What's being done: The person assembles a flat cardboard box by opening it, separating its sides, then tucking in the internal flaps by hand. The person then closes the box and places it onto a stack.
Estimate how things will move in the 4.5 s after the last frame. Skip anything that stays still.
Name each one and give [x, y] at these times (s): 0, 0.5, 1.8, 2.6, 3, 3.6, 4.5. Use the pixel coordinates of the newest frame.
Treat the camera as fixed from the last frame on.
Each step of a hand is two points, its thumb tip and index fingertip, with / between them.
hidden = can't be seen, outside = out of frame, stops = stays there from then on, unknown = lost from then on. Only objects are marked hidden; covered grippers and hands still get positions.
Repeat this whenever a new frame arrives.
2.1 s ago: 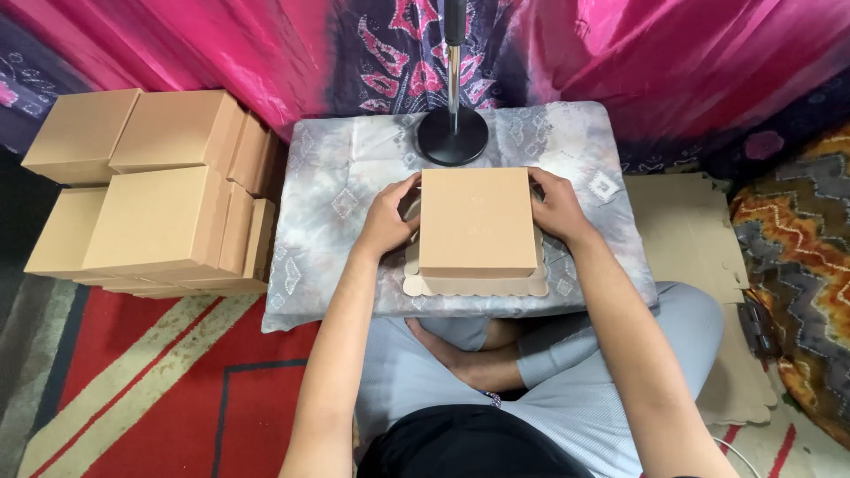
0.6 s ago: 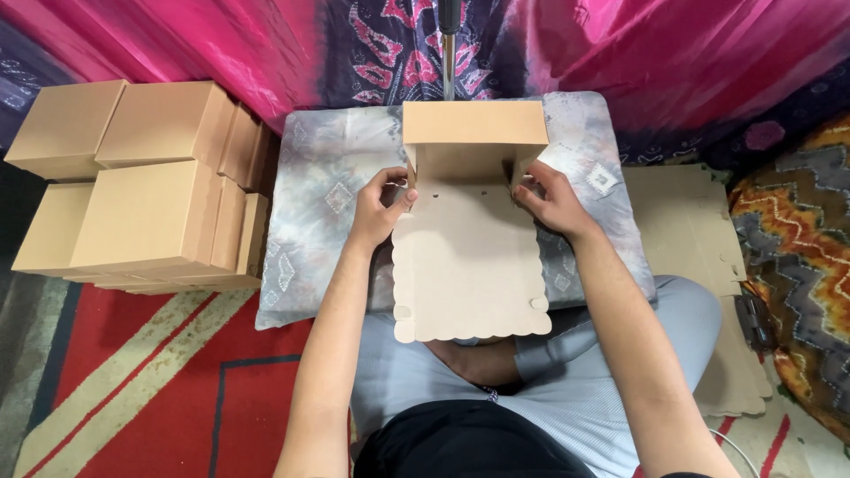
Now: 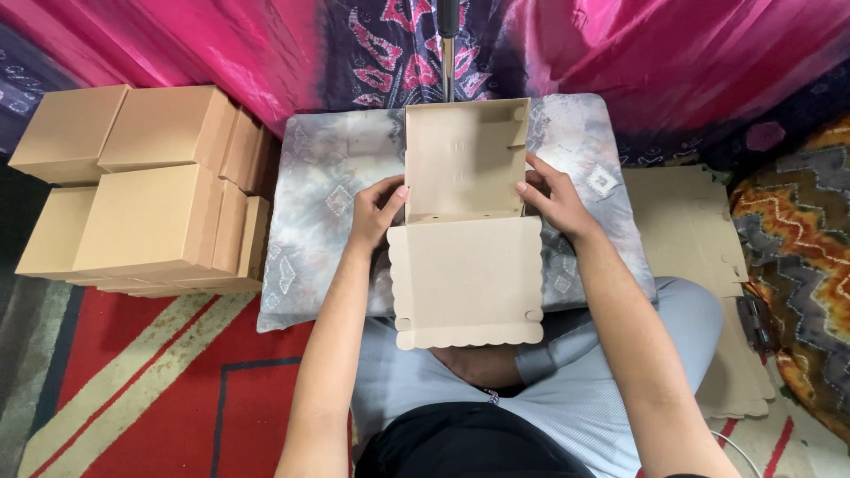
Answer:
brown cardboard box with scalloped lid: [466, 223] [469, 247] [474, 259] [470, 254] [468, 249] [469, 249] [488, 254]
left hand: [410, 187]/[412, 174] [400, 183]/[389, 151] [412, 191]/[403, 156] [416, 195]/[425, 184] [415, 204]/[426, 178] [416, 209]/[418, 181] [423, 216]/[415, 180]
right hand: [514, 185]/[515, 151] [509, 199]/[511, 151] [519, 180]/[525, 135] [515, 192]/[501, 174] [516, 202]/[497, 174] [518, 207]/[503, 173] [531, 189]/[527, 171]

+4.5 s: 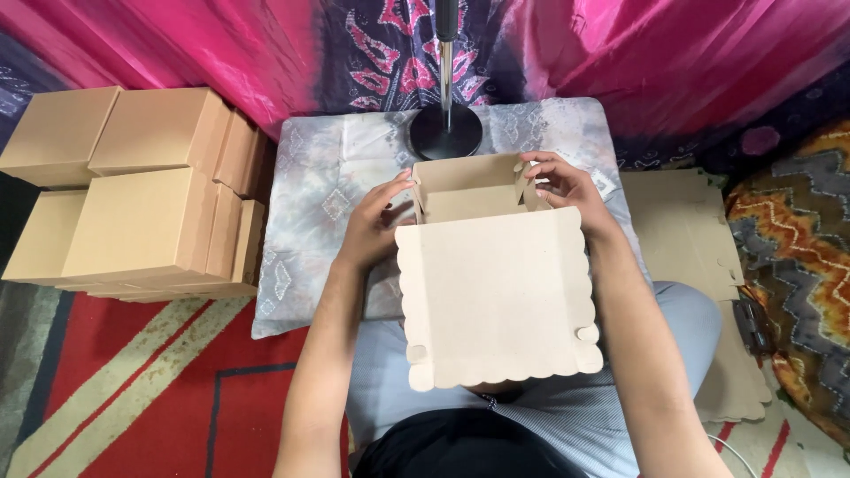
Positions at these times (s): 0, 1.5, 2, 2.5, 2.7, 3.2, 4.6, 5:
brown cardboard box with scalloped lid: [489, 259] [422, 247] [410, 175] [406, 149] [402, 154] [412, 197] [468, 269] [464, 267]
left hand: [423, 221]/[415, 184] [416, 237]/[403, 178] [421, 279]/[402, 188] [380, 193]/[350, 168] [353, 196]/[335, 175] [312, 197]/[324, 166] [420, 211]/[414, 225] [417, 203]/[410, 227]
right hand: [531, 194]/[528, 175] [514, 217]/[520, 209] [520, 189]/[532, 185] [526, 183]/[521, 164] [528, 168]/[523, 147] [535, 159]/[525, 150] [540, 163]/[519, 141] [499, 197]/[495, 180]

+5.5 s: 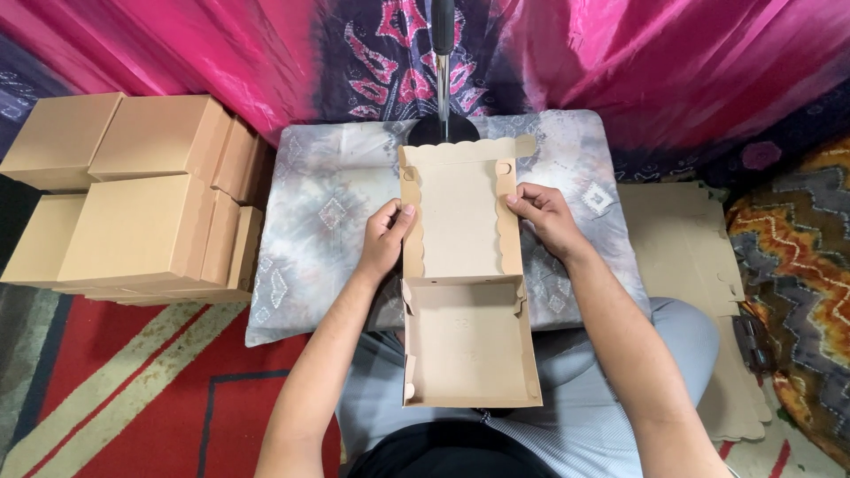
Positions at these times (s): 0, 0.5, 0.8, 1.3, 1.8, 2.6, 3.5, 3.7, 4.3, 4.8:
brown cardboard box with scalloped lid: [466, 276] [472, 282] [474, 278] [464, 255] [466, 262] [469, 249] [476, 217] [463, 208] [471, 193] [457, 181]
left hand: [410, 204]/[410, 226] [412, 208]/[407, 228] [417, 198]/[411, 221] [409, 158]/[414, 182] [409, 167]/[410, 161] [421, 168]/[418, 183] [429, 175]/[421, 201] [411, 168]/[408, 195] [415, 170]/[420, 192] [389, 165]/[392, 185]
right hand: [506, 196]/[510, 209] [517, 186]/[516, 199] [514, 188]/[516, 178] [516, 149]/[519, 164] [506, 152]/[506, 153] [536, 138]/[531, 146] [557, 141]/[548, 167] [522, 153]/[520, 173] [537, 148]/[529, 172] [497, 163]/[507, 178]

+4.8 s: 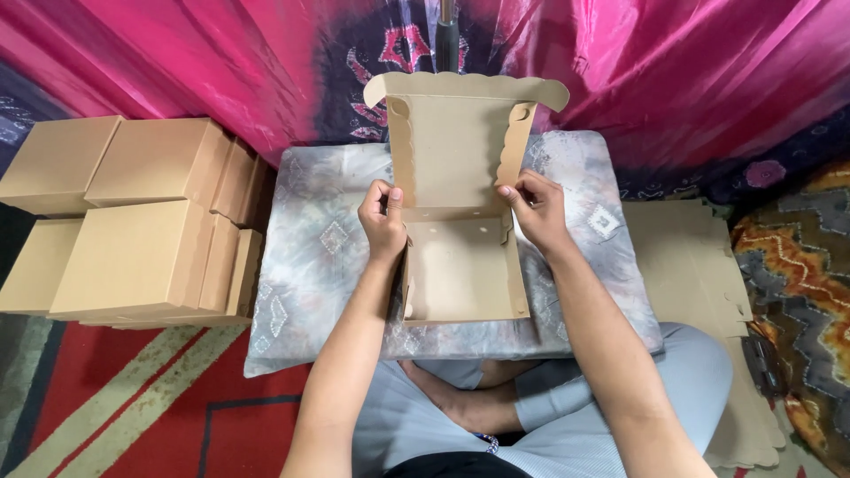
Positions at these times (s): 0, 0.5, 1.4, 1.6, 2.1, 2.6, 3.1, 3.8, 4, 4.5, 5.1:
brown cardboard box with scalloped lid: [460, 202] [458, 197] [467, 198] [466, 202] [465, 206] [465, 216] [466, 226] [470, 252] [470, 258] [470, 262] [468, 265]
left hand: [391, 186]/[394, 206] [393, 184]/[395, 203] [413, 192]/[406, 204] [412, 190]/[404, 208] [417, 187]/[413, 192] [409, 182]/[407, 194] [414, 187]/[407, 173] [412, 195]/[409, 177] [410, 187]/[410, 183] [417, 186]/[409, 168] [411, 184]/[399, 162]
right hand: [500, 183]/[510, 198] [497, 190]/[510, 202] [503, 186]/[509, 187] [501, 187]/[513, 198] [508, 184]/[511, 184] [509, 186]/[509, 192] [512, 183]/[513, 177] [516, 191]/[519, 177] [525, 172]/[516, 189] [521, 177]/[518, 183] [520, 176]/[513, 169]

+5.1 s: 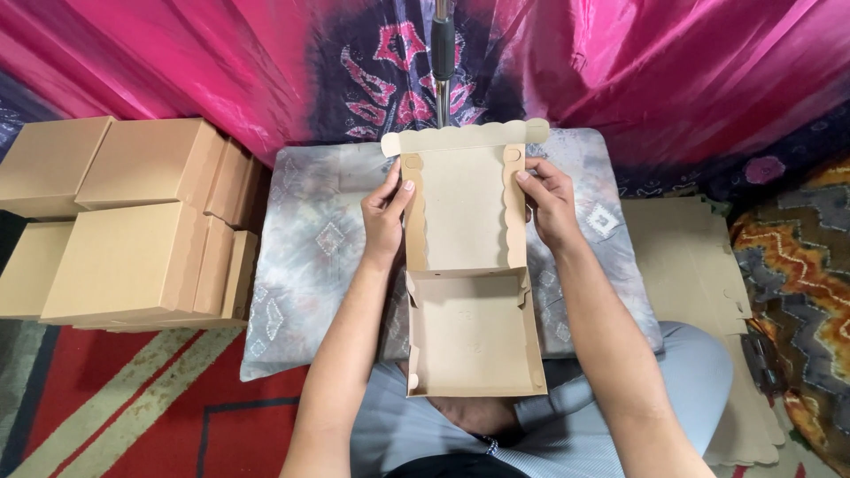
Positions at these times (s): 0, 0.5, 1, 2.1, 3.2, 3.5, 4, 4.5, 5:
left hand: [410, 182]/[398, 160] [413, 184]/[402, 164] [415, 182]/[404, 163] [425, 196]/[401, 147] [404, 182]/[394, 157] [405, 181]/[391, 160] [404, 184]/[391, 155] [404, 186]/[396, 149] [401, 172]/[400, 155]
right hand: [520, 173]/[513, 166] [526, 165]/[528, 164] [521, 161]/[531, 147] [519, 178]/[529, 132] [540, 185]/[536, 128] [540, 185]/[535, 129] [542, 185]/[542, 127] [533, 173]/[539, 130] [533, 164]/[530, 141]

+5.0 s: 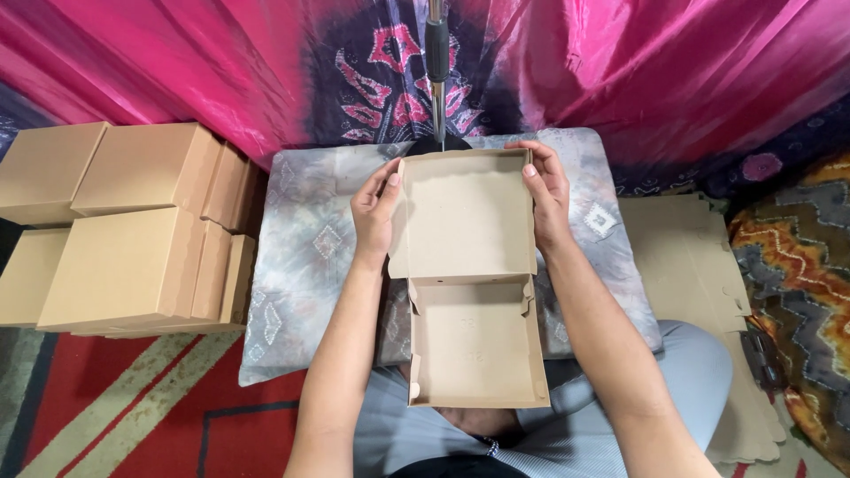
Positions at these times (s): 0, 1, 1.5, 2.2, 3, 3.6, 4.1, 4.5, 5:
brown cardboard box with scalloped lid: [471, 276] [472, 273] [473, 275] [474, 275] [475, 275] [478, 275] [484, 272] [487, 273] [490, 275]
left hand: [397, 174]/[395, 156] [399, 175]/[394, 159] [407, 179]/[400, 162] [411, 182]/[405, 165] [413, 183]/[407, 167] [408, 176]/[405, 162] [530, 149]/[534, 144] [527, 156]/[531, 149] [536, 158]/[539, 151]
right hand: [529, 164]/[526, 141] [533, 151]/[528, 157] [531, 150]/[527, 161] [523, 165]/[520, 163] [530, 170]/[527, 167] [528, 167]/[525, 163] [531, 160]/[531, 160] [535, 154]/[536, 156] [548, 154]/[546, 165]

